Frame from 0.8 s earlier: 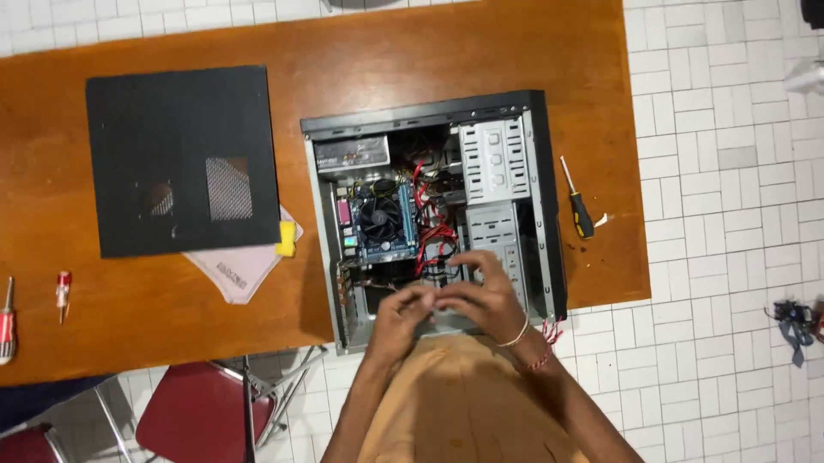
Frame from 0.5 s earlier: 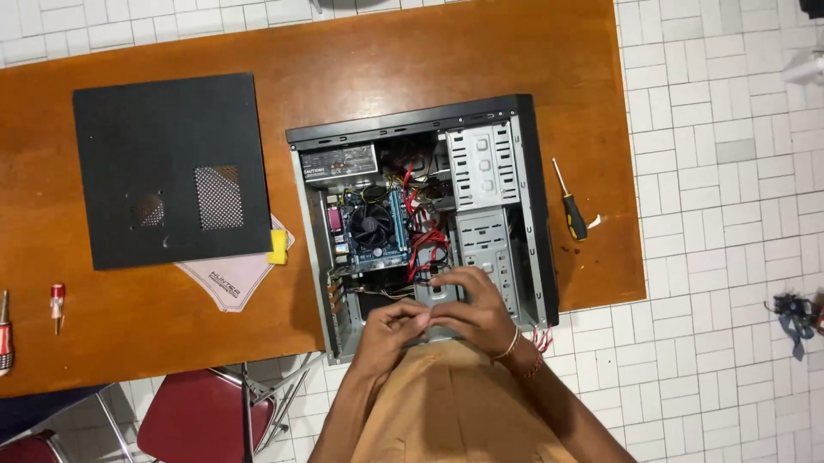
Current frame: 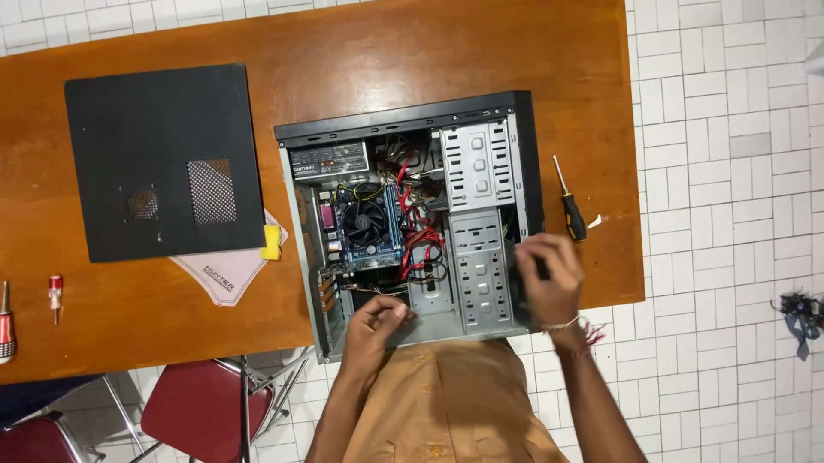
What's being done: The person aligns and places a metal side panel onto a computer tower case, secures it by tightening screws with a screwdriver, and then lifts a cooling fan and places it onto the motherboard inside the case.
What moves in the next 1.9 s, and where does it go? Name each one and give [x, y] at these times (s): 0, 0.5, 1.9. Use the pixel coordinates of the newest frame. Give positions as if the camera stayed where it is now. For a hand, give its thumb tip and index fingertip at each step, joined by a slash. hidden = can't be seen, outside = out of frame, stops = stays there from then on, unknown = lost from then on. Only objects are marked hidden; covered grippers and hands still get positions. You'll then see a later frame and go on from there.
black and yellow screwdriver: [569, 203] [569, 203] [592, 230]
left hand: [403, 308]/[405, 310] [339, 305]/[339, 308] [291, 299]/[291, 303]
right hand: [519, 250]/[523, 246] [599, 222]/[600, 223] [626, 248]/[643, 241]

